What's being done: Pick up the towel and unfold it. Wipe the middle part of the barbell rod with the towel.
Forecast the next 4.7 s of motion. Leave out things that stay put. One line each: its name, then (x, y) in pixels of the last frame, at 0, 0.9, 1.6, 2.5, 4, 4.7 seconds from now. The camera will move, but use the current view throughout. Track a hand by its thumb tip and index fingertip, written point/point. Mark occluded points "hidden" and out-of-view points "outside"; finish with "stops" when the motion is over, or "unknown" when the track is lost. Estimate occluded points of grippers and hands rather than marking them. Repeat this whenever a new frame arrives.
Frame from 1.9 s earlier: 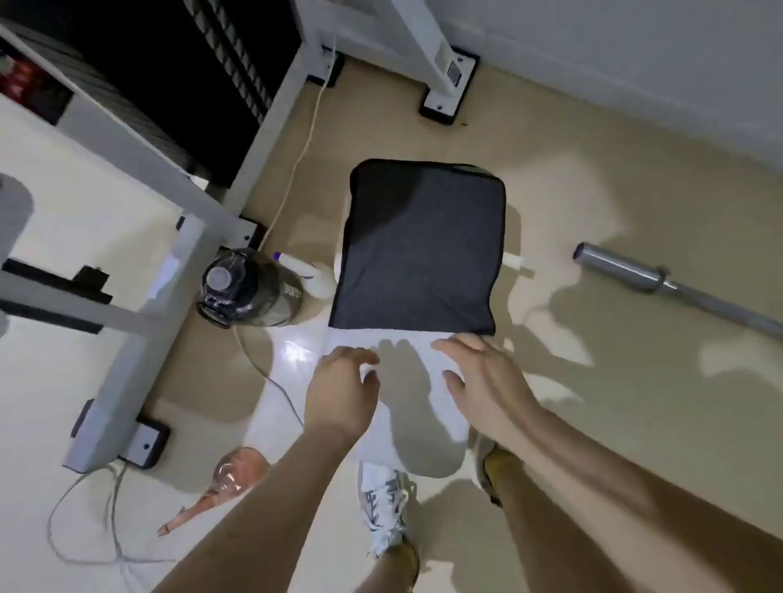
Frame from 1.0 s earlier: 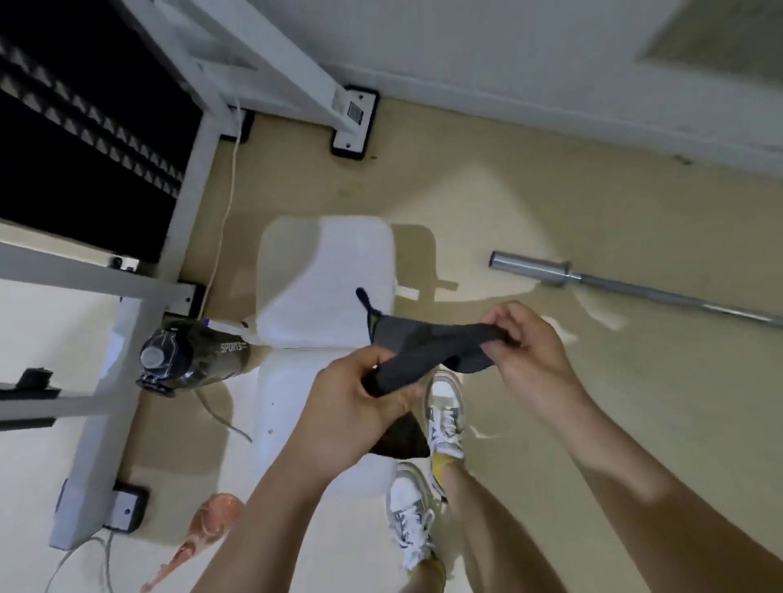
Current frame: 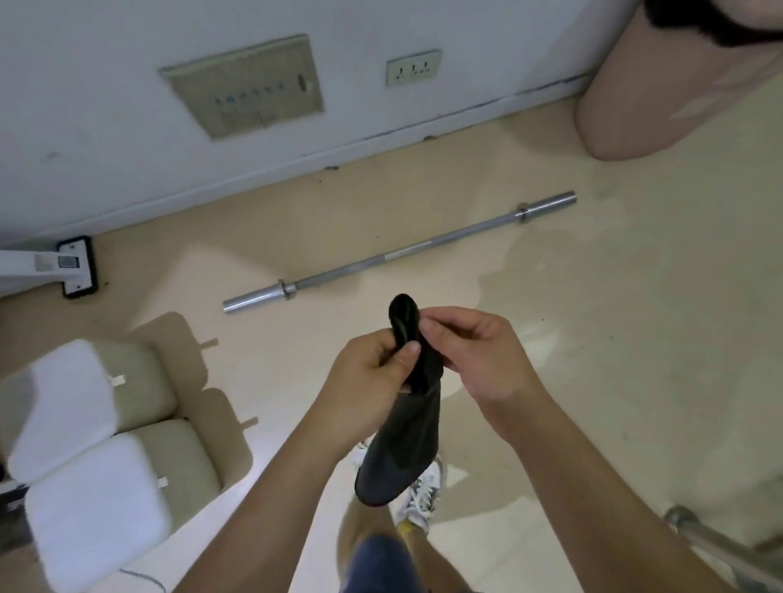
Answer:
dark grey and green towel: (405, 410) (580, 158) (578, 163) (521, 227) (433, 273) (430, 277)
left hand: (417, 334)/(423, 357) (565, 157)/(552, 157) (582, 181)/(593, 166) (520, 221)/(515, 229) (419, 258)/(414, 237) (414, 267)/(409, 248)
right hand: (418, 323)/(410, 312) (600, 168)/(592, 167) (586, 172)/(575, 184) (537, 225)/(522, 221) (426, 255)/(419, 237) (427, 261)/(419, 241)

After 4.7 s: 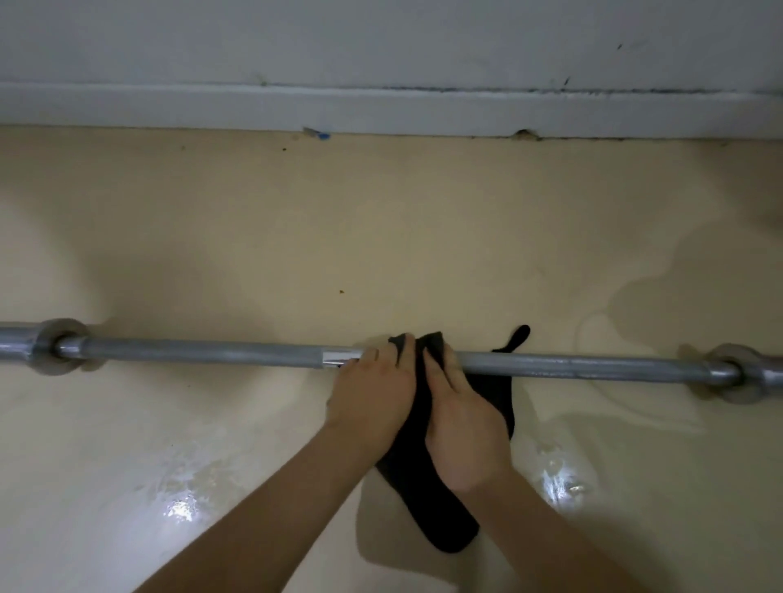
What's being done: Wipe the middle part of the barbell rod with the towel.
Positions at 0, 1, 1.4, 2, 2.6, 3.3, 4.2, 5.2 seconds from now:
dark grey and green towel: (418, 452) (395, 463) (404, 482) (415, 479) (441, 463) (449, 457) (499, 428) (529, 415)
left hand: (392, 399)/(398, 343) (336, 447)/(356, 388) (350, 387)/(343, 345) (349, 404)/(334, 349) (364, 424)/(376, 392) (448, 342)/(447, 334) (426, 343)/(438, 332) (443, 355)/(441, 345)
right hand: (429, 400)/(425, 338) (403, 464)/(396, 392) (357, 391)/(345, 351) (353, 391)/(360, 368) (481, 430)/(450, 417) (451, 357)/(456, 330) (528, 355)/(507, 328) (633, 363)/(612, 332)

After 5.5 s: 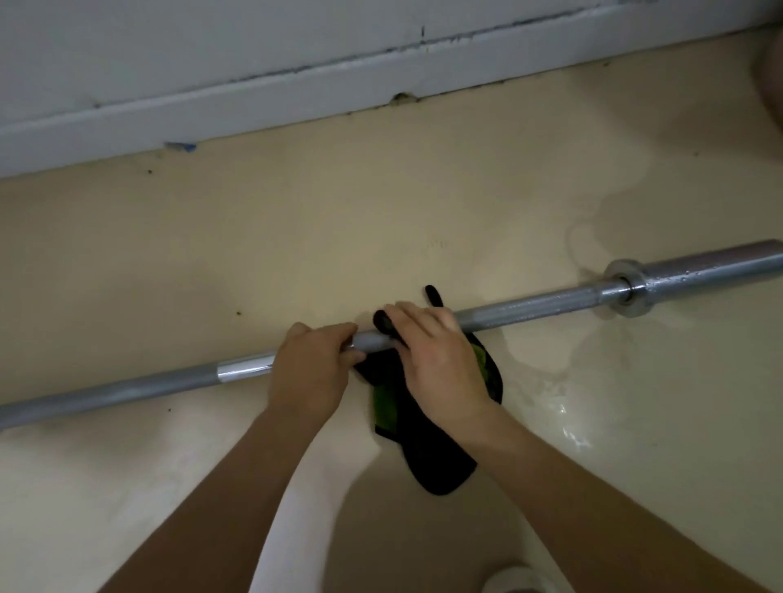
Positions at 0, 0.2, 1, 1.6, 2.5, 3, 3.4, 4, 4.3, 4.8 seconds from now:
dark grey and green towel: (422, 422) (456, 395) (429, 405) (430, 406) (432, 404) (440, 393) (442, 394) (446, 398) (451, 405) (467, 392)
steel barbell rod: (288, 358) (288, 358) (288, 358) (283, 313) (280, 283) (279, 314) (281, 332) (289, 343) (295, 341) (306, 338)
left hand: (357, 346)/(355, 329) (344, 351)/(361, 332) (347, 315)/(348, 295) (346, 299)/(348, 293) (342, 278)/(338, 276) (341, 312)/(335, 304) (343, 323)/(336, 323) (363, 334)/(357, 318) (400, 322)/(413, 307) (415, 315)/(425, 310)
right hand: (406, 338)/(396, 311) (360, 364)/(352, 348) (437, 296)/(432, 280) (426, 286)/(418, 272) (362, 292)/(355, 271) (458, 283)/(450, 262) (491, 283)/(487, 270) (488, 311)/(483, 289) (482, 313)/(471, 291) (524, 293)/(517, 281)

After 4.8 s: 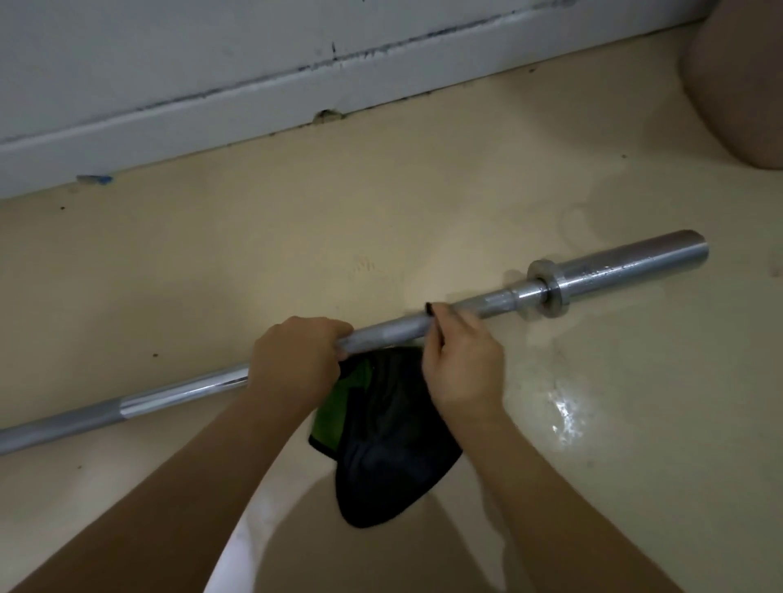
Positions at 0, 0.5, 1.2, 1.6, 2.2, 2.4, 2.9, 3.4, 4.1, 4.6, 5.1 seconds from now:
dark grey and green towel: (387, 428) (398, 429) (409, 430) (408, 425) (408, 425) (392, 439) (409, 423) (403, 415) (420, 381) (431, 409) (425, 403)
steel barbell rod: (196, 389) (196, 403) (200, 423) (196, 414) (199, 397) (200, 388) (205, 372) (198, 328) (193, 324) (190, 406) (197, 372)
left hand: (335, 347)/(347, 340) (340, 371)/(347, 352) (335, 403)/(338, 389) (336, 384)/(343, 367) (331, 362)/(345, 339) (329, 351)/(338, 336) (356, 325)/(349, 324) (342, 287)/(348, 273) (357, 294)/(338, 288) (378, 365)/(362, 369) (326, 354)/(356, 312)
right hand: (441, 318)/(438, 303) (460, 321)/(461, 319) (476, 352)/(473, 345) (461, 332)/(459, 311) (466, 322)/(455, 307) (393, 347)/(377, 333) (467, 292)/(462, 279) (421, 275)/(412, 259) (485, 245)/(476, 229) (541, 329)/(537, 302) (526, 284)/(520, 258)

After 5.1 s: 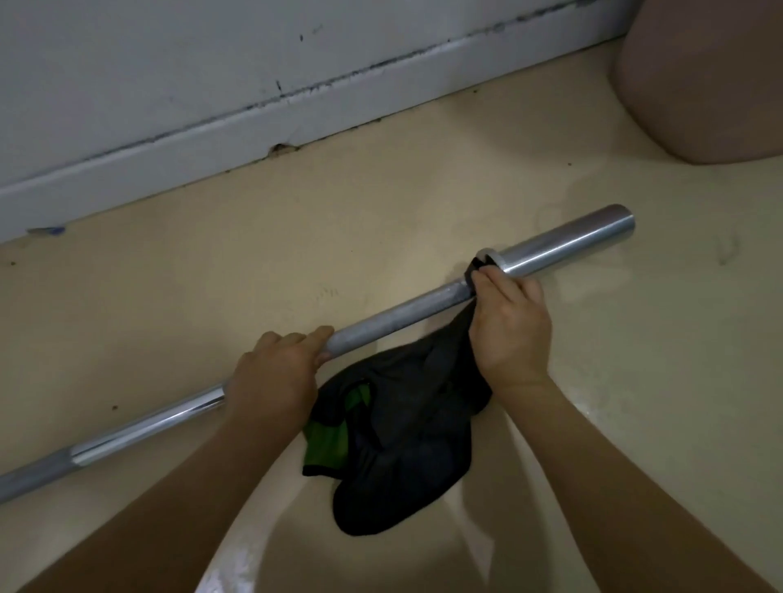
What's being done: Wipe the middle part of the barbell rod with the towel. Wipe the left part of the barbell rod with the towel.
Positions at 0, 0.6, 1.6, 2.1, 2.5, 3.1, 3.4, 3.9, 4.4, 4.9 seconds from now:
dark grey and green towel: (398, 428) (385, 438) (398, 425) (405, 420) (408, 401) (410, 402) (378, 436) outside outside outside
steel barbell rod: (153, 423) (148, 405) (146, 389) (145, 373) (143, 378) (151, 386) stops
left hand: (294, 387)/(321, 341) (299, 342)/(323, 327) (295, 315)/(310, 296) (303, 323)/(303, 288) (301, 323)/(303, 293) (332, 333)/(325, 290) (347, 403)/(349, 405) outside outside outside
right hand: (484, 296)/(477, 271) (435, 297)/(439, 268) (454, 288)/(447, 261) (451, 267)/(436, 241) (444, 252)/(431, 237) (431, 290)/(428, 267) (339, 319)/(319, 279) outside outside (10, 474)/(23, 469)

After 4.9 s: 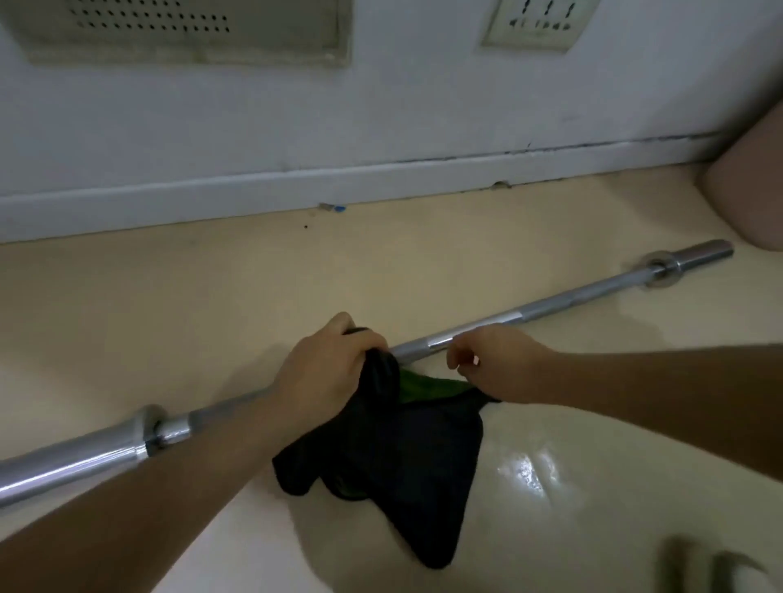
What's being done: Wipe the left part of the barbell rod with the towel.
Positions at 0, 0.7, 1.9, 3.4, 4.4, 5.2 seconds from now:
dark grey and green towel: (394, 440) (416, 432) (378, 440) (338, 448) (339, 422) (326, 417)
steel barbell rod: (477, 329) (477, 329) (477, 329) (457, 321) (440, 308) (431, 304)
left hand: (371, 349)/(390, 344) (363, 355)/(374, 351) (295, 384)/(285, 389) (177, 432)/(179, 413) (172, 390)/(179, 398) (173, 407)/(168, 391)
right hand: (464, 361)/(449, 364) (427, 357)/(423, 369) (439, 346)/(433, 334) (270, 377)/(295, 388) (245, 392)/(237, 368) (216, 399)/(203, 376)

